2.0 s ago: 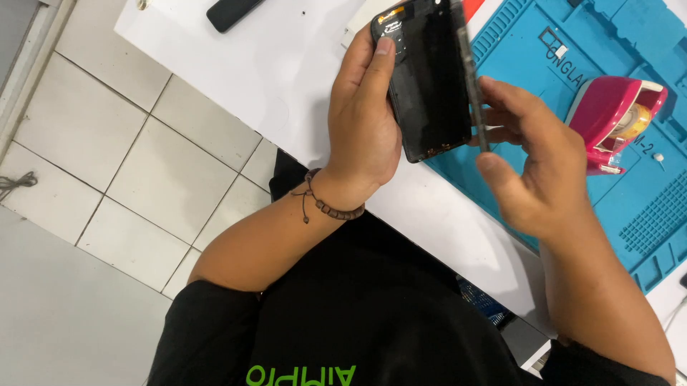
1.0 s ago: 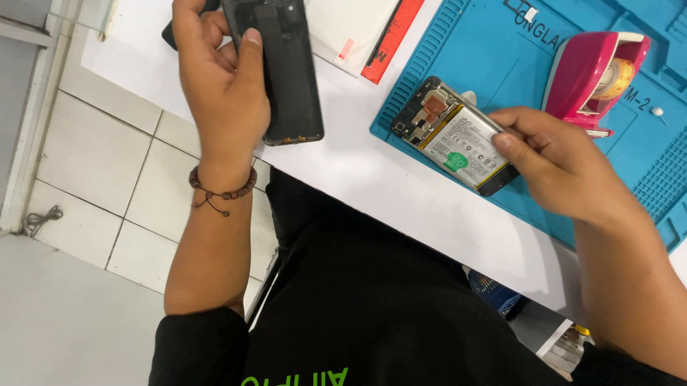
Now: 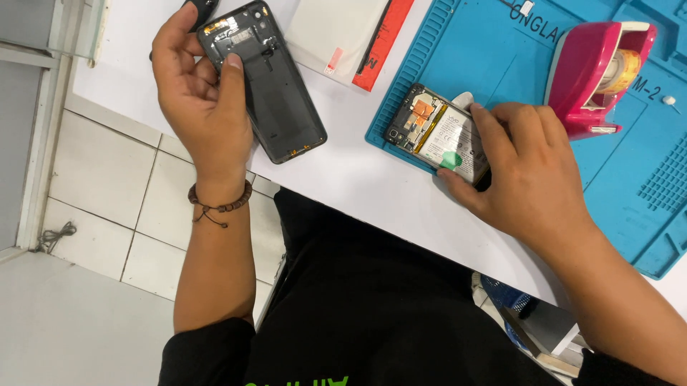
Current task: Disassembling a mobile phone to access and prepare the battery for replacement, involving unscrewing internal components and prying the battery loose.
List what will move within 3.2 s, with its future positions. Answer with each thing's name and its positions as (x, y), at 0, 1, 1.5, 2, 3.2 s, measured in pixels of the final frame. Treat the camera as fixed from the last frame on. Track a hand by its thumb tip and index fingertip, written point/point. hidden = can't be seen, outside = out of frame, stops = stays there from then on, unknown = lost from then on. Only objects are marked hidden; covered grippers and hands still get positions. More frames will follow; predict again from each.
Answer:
black phone back cover: (265, 83) (271, 94) (267, 114) (274, 117) (266, 120)
phone body with exposed battery: (443, 135) (451, 139) (451, 139) (451, 139) (539, 120)
pink tape dispenser: (599, 79) (615, 70) hidden hidden hidden
left hand: (230, 60)/(191, 13) (226, 75)/(208, 40) (224, 105)/(210, 79) (226, 106)/(210, 76) (451, 84)/(440, 72)
right hand: (442, 172)/(478, 104) (575, 85)/outside unknown

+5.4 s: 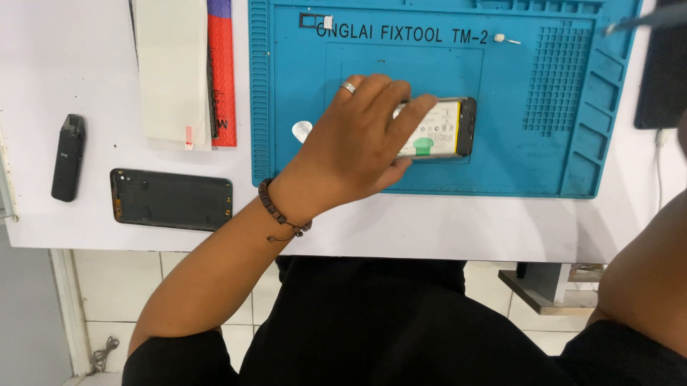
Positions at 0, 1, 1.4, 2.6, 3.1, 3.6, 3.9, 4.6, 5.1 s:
phone body with exposed battery: (421, 129) (401, 133) stops
silver precision screwdriver: (647, 20) (442, 72) (426, 67) (409, 89) (409, 84) (405, 84) (403, 91) (392, 99) (405, 89)
left hand: (405, 157)/(426, 99) (378, 153)/(387, 92) (380, 155)/(374, 94) (381, 151)/(370, 91) (381, 152)/(374, 97) (381, 151)/(369, 98) stops
right hand: outside/(665, 60) (429, 78)/(450, 30) (413, 71)/(430, 33) (392, 87)/(422, 80) (385, 94)/(424, 69) (379, 92)/(417, 72) (408, 89)/(421, 75) (406, 87)/(414, 89) (382, 114)/(414, 75)

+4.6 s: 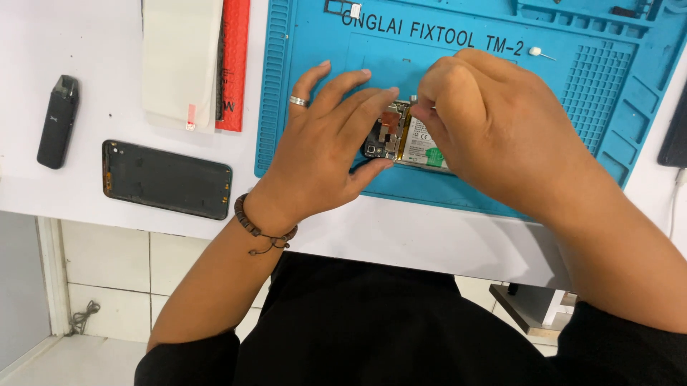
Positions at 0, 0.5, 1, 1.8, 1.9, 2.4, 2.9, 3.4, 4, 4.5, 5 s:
silver precision screwdriver: (416, 103) (433, 94) (437, 93) (460, 77) (458, 79) (459, 67) hidden hidden hidden hidden hidden
left hand: (396, 158)/(393, 93) (396, 159)/(392, 93) (394, 161)/(393, 95) (409, 118)/(403, 97) (404, 113)/(402, 97) (353, 88)/(348, 98) (343, 85)/(340, 90) (342, 87)/(342, 82) (343, 85)/(321, 91) (359, 80)/(353, 85) (385, 132)/(398, 93)
right hand: (433, 91)/(443, 96) (403, 118)/(446, 81) (440, 101)/(440, 76) (437, 79)/(475, 55) (438, 78)/(477, 55) (435, 69)/(470, 52) (437, 75)/(460, 54) (450, 88)/(467, 95) (429, 120)/(419, 136) (451, 97)/(449, 109) (441, 101)/(456, 112)

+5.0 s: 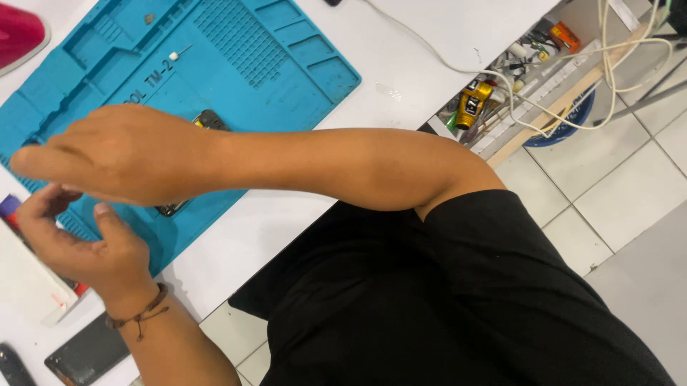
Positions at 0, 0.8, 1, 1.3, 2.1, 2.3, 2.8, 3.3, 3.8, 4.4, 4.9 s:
silver precision screwdriver: hidden (147, 140) (131, 134) (141, 126) (167, 122) (161, 122) (158, 121) (188, 139) (183, 144) (184, 144) (176, 150)
left hand: (102, 208)/(66, 188) (197, 204)/(121, 156) (196, 203)/(111, 160) (198, 203)/(111, 162) (198, 206)/(121, 168) stops
right hand: (80, 168)/(51, 177) (145, 143)/(124, 127) (129, 137)/(112, 121) (141, 125)/(117, 111) (165, 127)/(149, 110) (157, 123)/(141, 106) (151, 124)/(140, 108) (182, 141)/(179, 130) (178, 146)/(166, 128) (179, 147)/(167, 129) (170, 151)/(160, 135)

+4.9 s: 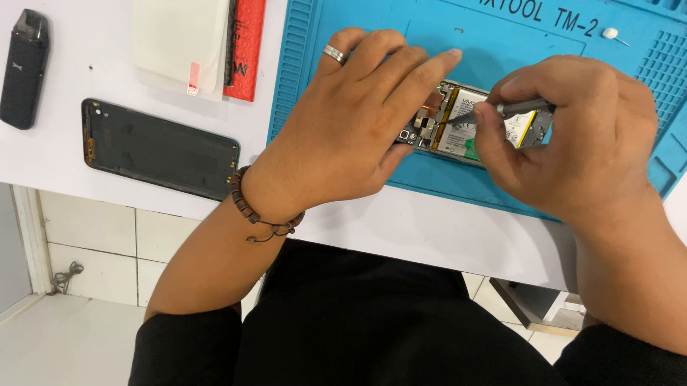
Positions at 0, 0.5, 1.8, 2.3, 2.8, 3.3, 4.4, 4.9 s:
silver precision screwdriver: (500, 110) (485, 127) (477, 127) (465, 129) (473, 125) (498, 117) (554, 120) (583, 138)
tiny screw: hidden hidden hidden hidden hidden hidden (444, 142) (441, 180)
left hand: (411, 149)/(451, 57) (409, 149)/(451, 57) (407, 150)/(451, 60) (408, 152)/(449, 62) (390, 158)/(383, 171) (358, 154)/(348, 155) (398, 169)/(395, 142) (436, 187)/(437, 181)
right hand: (487, 96)/(518, 84) (459, 125)/(514, 118) (452, 130)/(504, 130) (468, 126)/(502, 135) (474, 145)/(512, 124) (454, 142)/(529, 104) (522, 110)/(607, 91) (588, 114)/(667, 115)

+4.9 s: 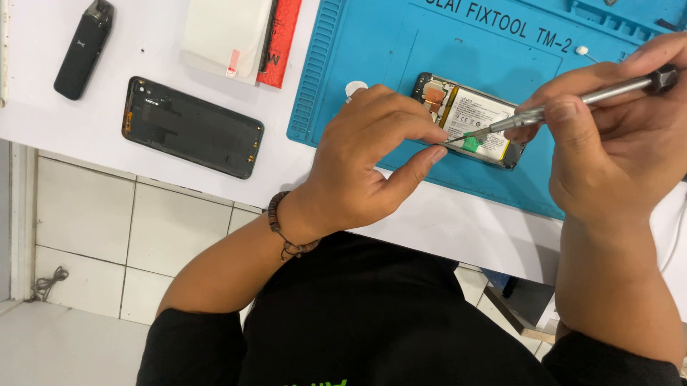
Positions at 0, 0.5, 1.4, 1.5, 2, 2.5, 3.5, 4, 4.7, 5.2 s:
silver precision screwdriver: (558, 108) (587, 145) (594, 233) (593, 235) (590, 233) (599, 228) (588, 225) (586, 223) (589, 228) (565, 235)
tiny screw: (443, 144) (449, 151) (458, 178) (459, 180) (461, 183) (463, 181) (463, 181) (462, 180) (462, 179) (452, 173)
left hand: (440, 146)/(441, 140) (440, 149)/(442, 149) (453, 172)/(450, 175) (454, 174)/(450, 176) (455, 174)/(453, 180) (456, 174)/(454, 181) (457, 175)/(454, 180) (455, 172)/(454, 181) (454, 172)/(453, 179) (446, 166)/(445, 168)
right hand: (561, 89)/(619, 85) (616, 126)/(591, 137) (552, 218)/(550, 226) (547, 217)/(546, 225) (546, 215)/(545, 224) (557, 216)/(561, 219) (548, 212)/(545, 216) (545, 210)/(547, 215) (551, 213)/(551, 217) (521, 226)/(524, 224)

